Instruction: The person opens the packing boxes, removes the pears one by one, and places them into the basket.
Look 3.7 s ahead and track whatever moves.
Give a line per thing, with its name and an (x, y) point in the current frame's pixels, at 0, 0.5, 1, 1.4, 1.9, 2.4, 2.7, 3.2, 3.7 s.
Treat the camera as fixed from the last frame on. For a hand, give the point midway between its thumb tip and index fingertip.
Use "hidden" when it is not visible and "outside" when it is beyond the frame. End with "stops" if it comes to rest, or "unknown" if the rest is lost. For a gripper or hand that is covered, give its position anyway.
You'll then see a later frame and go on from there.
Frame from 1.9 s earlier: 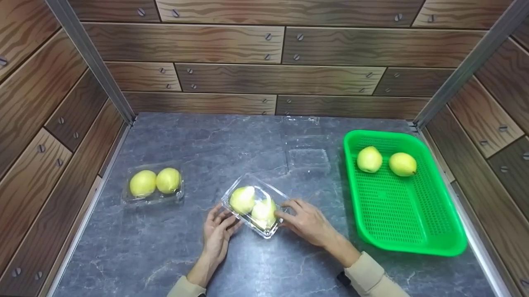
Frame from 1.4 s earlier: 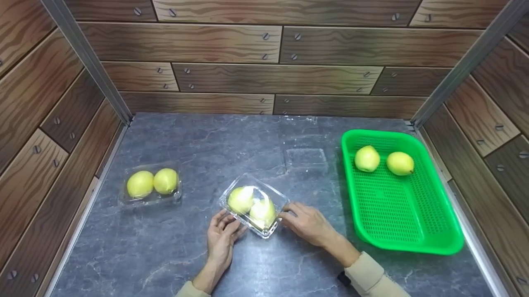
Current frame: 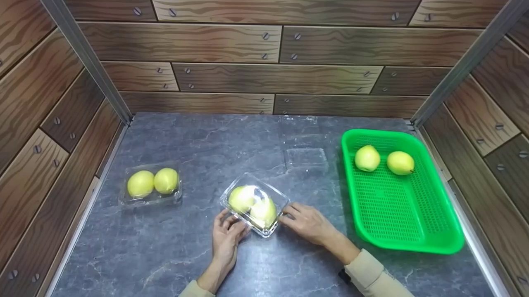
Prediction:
right hand: (289, 220) (290, 221) (286, 223) (283, 225) (278, 229) stops

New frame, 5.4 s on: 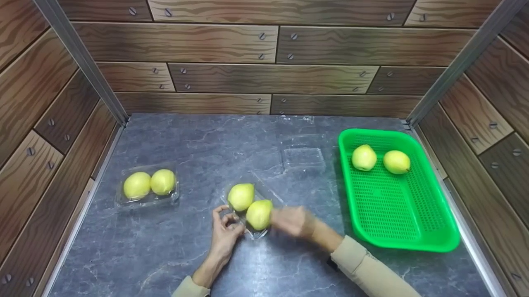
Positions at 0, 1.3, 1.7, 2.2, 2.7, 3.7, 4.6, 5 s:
yellow pear: (241, 197) (241, 197) (241, 197) (241, 197) (241, 197) (240, 204) (237, 210) (236, 213)
left hand: (246, 220) (240, 214) (232, 203) (231, 196) (234, 195) (235, 205) (233, 213) (233, 217)
right hand: (277, 221) (296, 203) (298, 201) (301, 199) (301, 196) (300, 183) (294, 172) (290, 169)

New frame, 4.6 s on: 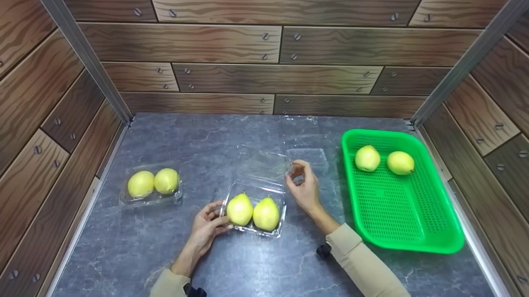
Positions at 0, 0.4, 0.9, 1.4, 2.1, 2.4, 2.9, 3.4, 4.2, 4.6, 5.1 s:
left hand: (236, 213) (235, 216) (234, 219) (233, 221) stops
right hand: (297, 172) (292, 169) (288, 166) (283, 164) (280, 167) (280, 169) (279, 175) (281, 178) (282, 185) (282, 190) (277, 204)

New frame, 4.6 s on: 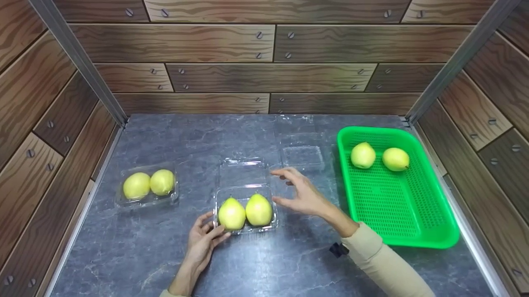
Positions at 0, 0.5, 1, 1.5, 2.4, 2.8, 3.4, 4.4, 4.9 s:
yellow pear: (259, 210) (259, 210) (259, 210) (258, 211) (257, 211) (257, 210) (259, 205) (294, 195) (318, 186)
right hand: (279, 189) (274, 203) (268, 213) (265, 217) (259, 218) (260, 217) (263, 212) (296, 203) (318, 195)

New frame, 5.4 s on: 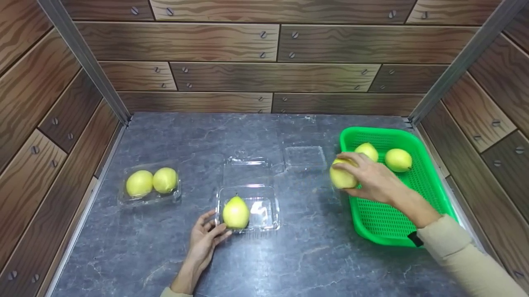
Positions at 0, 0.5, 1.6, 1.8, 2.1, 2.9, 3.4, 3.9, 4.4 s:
yellow pear: (344, 174) (364, 168) (392, 176) (393, 178) (395, 177) (400, 181) (404, 184) stops
right hand: (344, 182) (363, 176) (389, 181) (390, 182) (391, 180) (396, 183) (394, 182) (385, 170) (369, 165)

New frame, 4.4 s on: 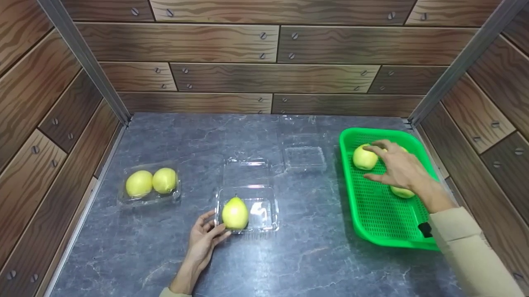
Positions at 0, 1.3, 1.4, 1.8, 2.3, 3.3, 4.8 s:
right hand: (368, 166) (301, 190) (297, 192) (281, 202) (262, 212) (246, 216) (238, 218)

